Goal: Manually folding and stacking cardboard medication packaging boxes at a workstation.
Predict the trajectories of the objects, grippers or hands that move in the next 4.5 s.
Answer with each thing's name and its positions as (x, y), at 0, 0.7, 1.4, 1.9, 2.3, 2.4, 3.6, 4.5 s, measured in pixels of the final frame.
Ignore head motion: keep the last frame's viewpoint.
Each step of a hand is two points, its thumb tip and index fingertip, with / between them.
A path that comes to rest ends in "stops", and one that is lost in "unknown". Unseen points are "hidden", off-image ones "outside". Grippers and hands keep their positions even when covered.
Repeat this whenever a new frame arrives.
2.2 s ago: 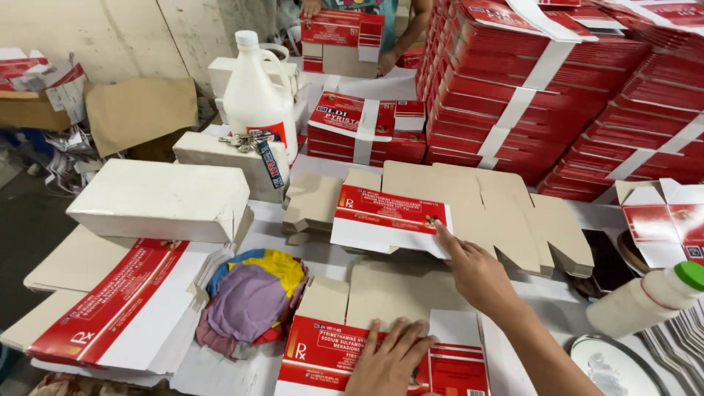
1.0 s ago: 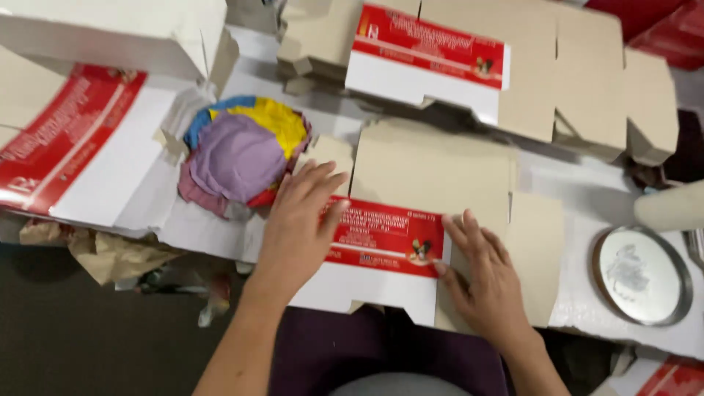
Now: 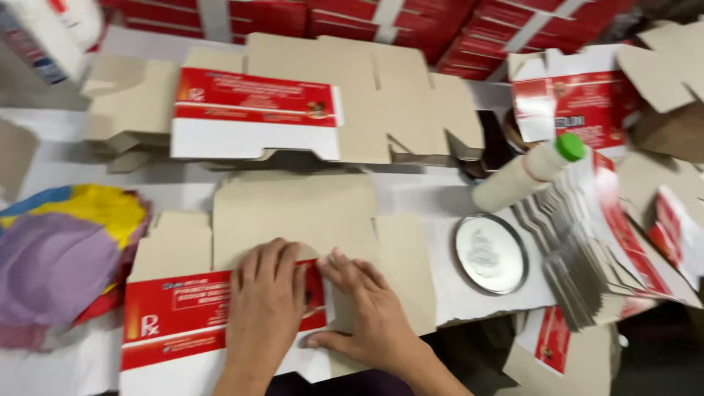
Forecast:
red and white carton blank: (280, 284) (290, 276) (293, 276) (296, 273) stops
left hand: (300, 272)/(292, 245) (309, 270)/(293, 253) (312, 264)/(303, 252) (312, 265)/(303, 253) (314, 262)/(303, 253) (314, 262)/(303, 252) (312, 263)/(303, 253) (311, 272)/(305, 251)
right hand: (313, 341)/(338, 249) (464, 277)/(479, 241) (333, 320)/(342, 256) (326, 314)/(334, 250) (332, 354)/(339, 288) (336, 370)/(343, 304) (329, 339)/(339, 270) (412, 286)/(443, 238)

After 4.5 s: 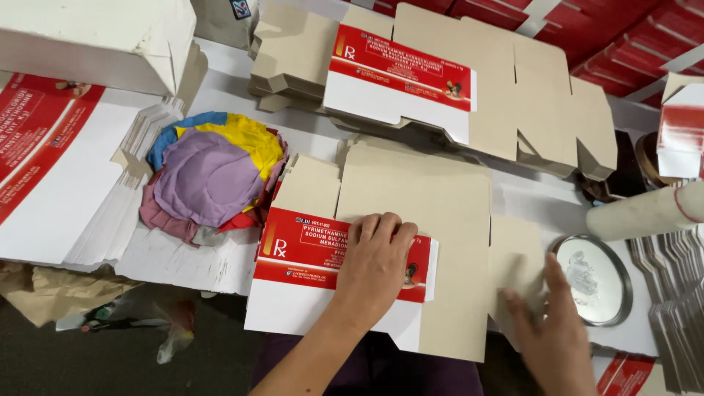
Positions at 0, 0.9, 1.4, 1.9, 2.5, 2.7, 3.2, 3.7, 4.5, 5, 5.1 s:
red and white carton blank: (394, 251) (383, 249) (384, 249) (380, 254) (377, 257) (378, 256) hidden hidden hidden hidden hidden
red and white carton blank: (453, 84) (453, 84) (453, 84) (453, 84) (450, 99) (441, 100) (402, 248) (397, 243) (396, 256) stops
left hand: (410, 252)/(410, 230) (416, 251)/(411, 240) (421, 254)/(411, 238) (427, 333)/(413, 298) (425, 301)/(426, 248) (430, 305)/(425, 246) (427, 283)/(417, 229) (282, 196)/(281, 167) (352, 246)/(332, 207) (421, 245)/(417, 224) (424, 247)/(419, 228)
right hand: (503, 296)/(551, 258) (417, 299)/(456, 234) (404, 321)/(454, 231) (447, 272)/(455, 232) (462, 153)/(467, 105) (465, 151)/(456, 105) (449, 331)/(464, 277) (420, 289)/(454, 230) (408, 320)/(450, 245) (404, 313)/(452, 235) (409, 311)/(460, 235)

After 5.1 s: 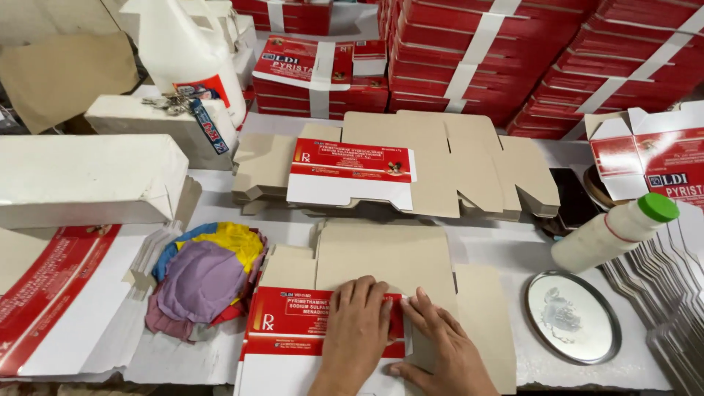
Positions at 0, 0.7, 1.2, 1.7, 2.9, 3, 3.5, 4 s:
right hand: (390, 373)/(420, 289) (535, 337)/(553, 294) (538, 337)/(552, 312) (484, 351)/(490, 308) outside/(410, 334) outside/(411, 344) outside/(418, 351) (396, 360)/(407, 302)

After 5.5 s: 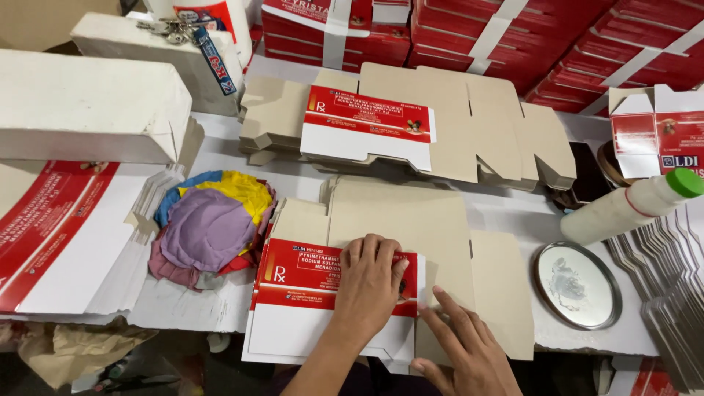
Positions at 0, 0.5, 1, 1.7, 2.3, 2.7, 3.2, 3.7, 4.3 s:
red and white carton blank: (389, 273) (389, 272) (387, 273) (371, 271) stops
right hand: (411, 363)/(423, 310) (413, 358)/(426, 314) (499, 308)/(532, 270) (435, 291)/(448, 249) (426, 283)/(431, 246) stops

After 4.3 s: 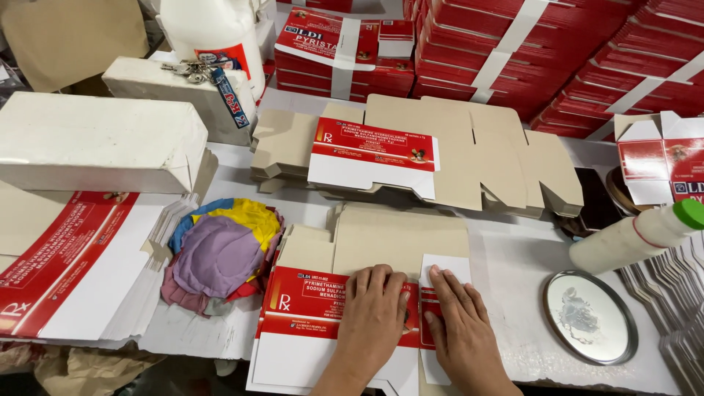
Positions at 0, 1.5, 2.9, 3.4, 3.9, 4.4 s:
left hand: (405, 298)/(400, 280) (405, 298)/(399, 280) (409, 294)/(402, 278) (409, 295)/(403, 279) (426, 339)/(413, 290) (431, 335)/(416, 286)
right hand: (430, 312)/(435, 273) (428, 313)/(436, 273) (397, 363)/(438, 271) (398, 377)/(437, 274) (435, 318)/(443, 278) (438, 305)/(446, 263)

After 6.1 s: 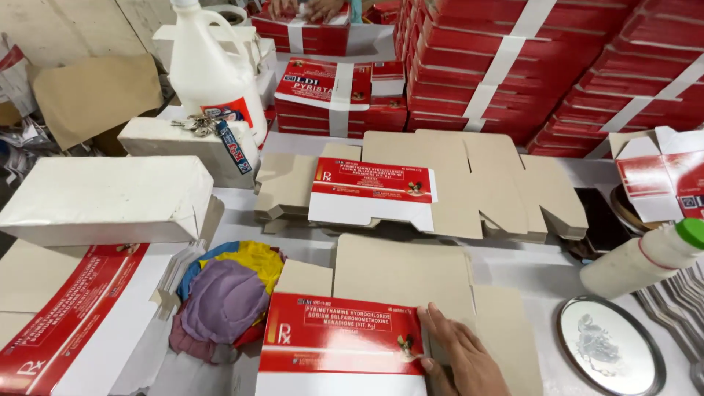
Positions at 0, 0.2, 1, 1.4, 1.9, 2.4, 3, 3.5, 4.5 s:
red and white carton blank: (391, 328) (398, 334) (406, 332) (406, 332) (385, 340) (384, 338) (385, 336) (394, 344) (404, 338)
right hand: (421, 358)/(433, 303) (427, 366)/(439, 310) outside/(444, 303) outside/(446, 303) outside/(462, 326) (581, 382)/(611, 339) (591, 380)/(609, 352) (506, 383)/(508, 338) (411, 382)/(429, 321)

